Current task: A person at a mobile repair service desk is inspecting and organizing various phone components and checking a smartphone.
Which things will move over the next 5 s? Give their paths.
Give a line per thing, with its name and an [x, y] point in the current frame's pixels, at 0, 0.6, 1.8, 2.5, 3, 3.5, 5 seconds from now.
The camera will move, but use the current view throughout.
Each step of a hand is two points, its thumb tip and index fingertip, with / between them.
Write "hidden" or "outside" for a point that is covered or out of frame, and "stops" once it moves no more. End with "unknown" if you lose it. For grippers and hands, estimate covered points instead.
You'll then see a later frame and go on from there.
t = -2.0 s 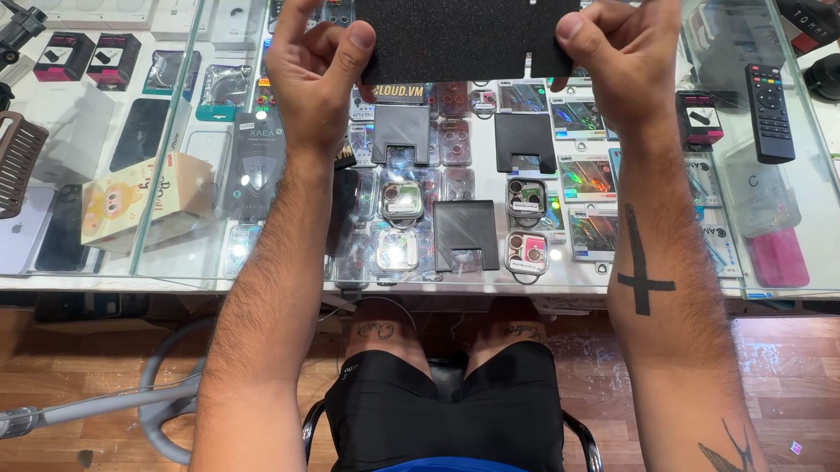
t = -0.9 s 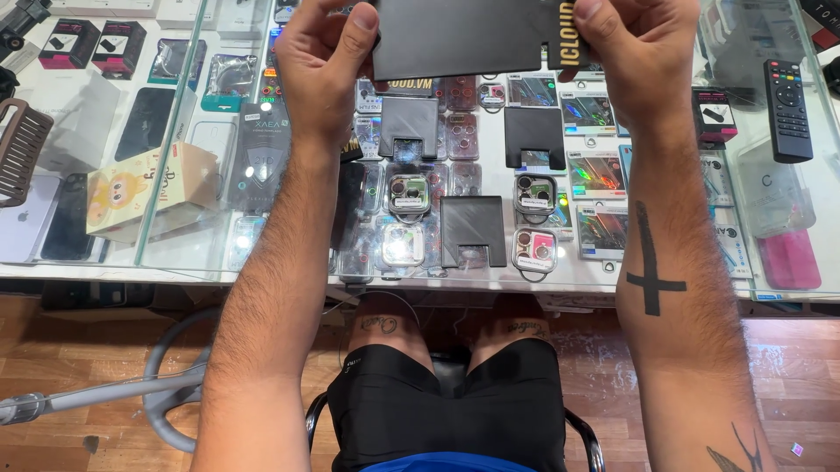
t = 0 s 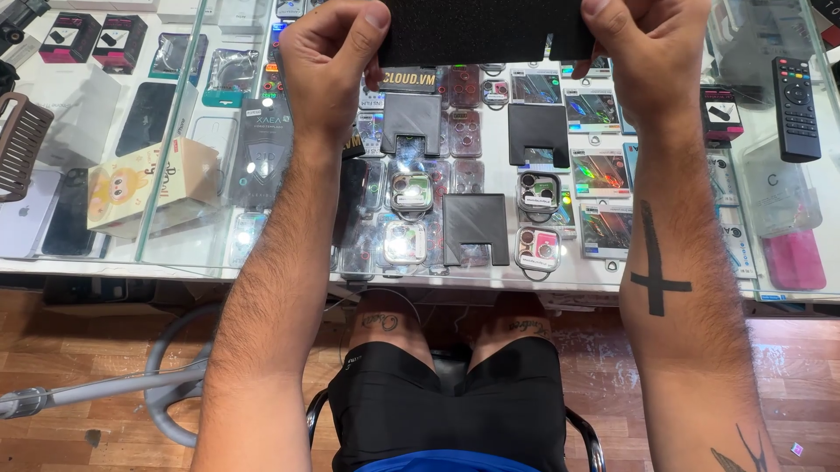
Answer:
black ICLOUD.VM phone stand plate with textured back: [483, 26] [484, 4] [489, 31] [479, 15] [485, 17] [479, 23] [487, 33]
left hand: [380, 10]/[386, 20] [365, 20]/outside [359, 2]/[358, 56] outside/[370, 72] outside/[369, 78] [362, 4]/outside [379, 11]/outside
right hand: outside/[599, 25] [603, 9]/[588, 1] [605, 37]/[590, 14] [590, 23]/[583, 16] [576, 21]/[573, 25] [582, 22]/outside outside/[604, 25]

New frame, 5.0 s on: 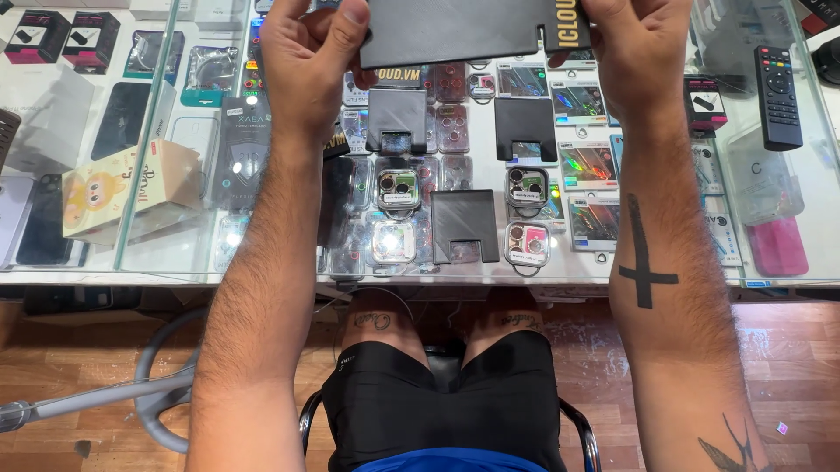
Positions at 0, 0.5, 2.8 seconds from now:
black ICLOUD.VM phone stand plate with textured back: [472, 26] [402, 10] [466, 32]
left hand: [360, 5]/outside [360, 16]/[376, 8] [350, 4]/[349, 18]
right hand: outside/[590, 16] outside/[566, 6] outside/[595, 22]

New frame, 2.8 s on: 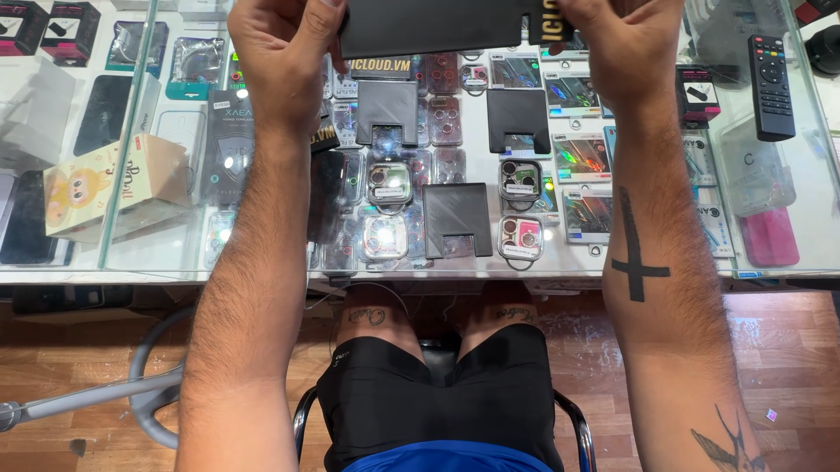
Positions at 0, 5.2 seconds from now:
black ICLOUD.VM phone stand plate with textured back: [457, 21] outside
left hand: outside/[335, 5] outside

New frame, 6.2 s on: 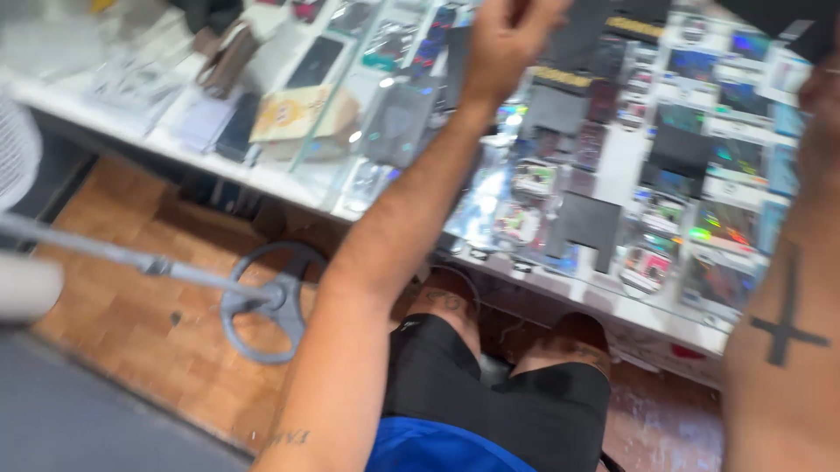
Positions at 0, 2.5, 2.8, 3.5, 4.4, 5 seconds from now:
lavender smartphone: hidden outside outside [692, 44] [721, 42] [711, 36]
left hand: outside/[560, 3] outside outside [656, 53]/[642, 70] [657, 66]/outside [668, 79]/[669, 11]

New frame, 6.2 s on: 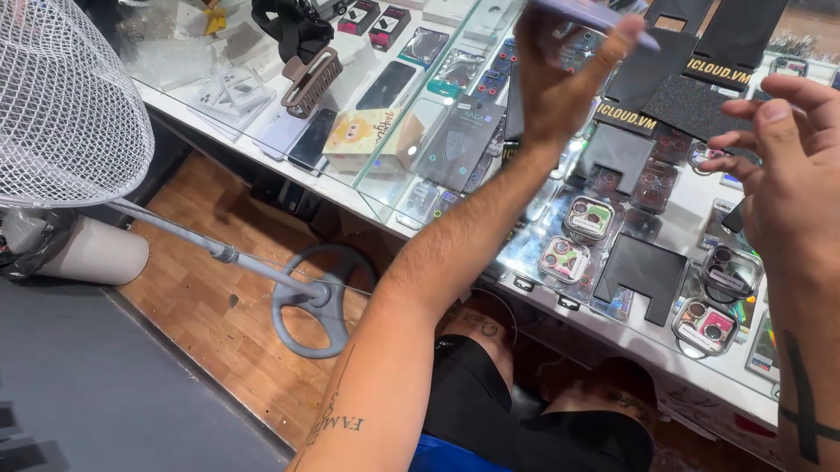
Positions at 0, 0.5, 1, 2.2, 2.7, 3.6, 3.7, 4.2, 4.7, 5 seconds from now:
lavender smartphone: [597, 18] [504, 15] [523, 10] [575, 14] [576, 13] [580, 18] [579, 18] [582, 20] stops
left hand: [628, 38]/outside [568, 19]/outside [583, 21]/outside [588, 21]/outside [577, 17]/[547, 9] [587, 16]/[574, 15] [586, 17]/[574, 15] [581, 17]/[564, 8] stops
right hand: [769, 104]/[767, 89] [737, 115]/[727, 112] [693, 141]/[690, 140] [690, 142]/[686, 141] stops

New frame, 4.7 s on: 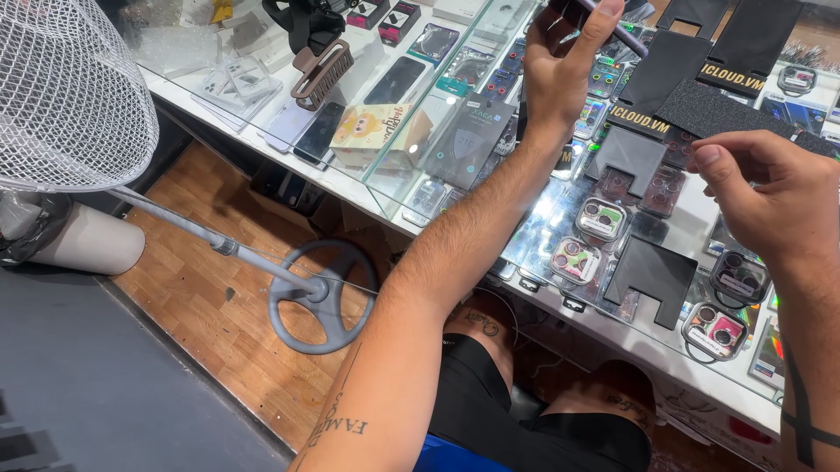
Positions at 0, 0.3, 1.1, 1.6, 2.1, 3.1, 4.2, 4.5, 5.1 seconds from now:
lavender smartphone: [606, 21] [608, 22] [606, 33] [611, 47] [655, 58] [617, 45] [608, 30] [623, 24] [602, 25]
left hand: [607, 15]/[589, 3] [607, 13]/[592, 4] [578, 12]/[608, 7] [589, 20]/[659, 13] [657, 53]/[685, 36] [610, 22]/[644, 12] [608, 18]/[613, 14] [633, 29]/outside [605, 18]/outside

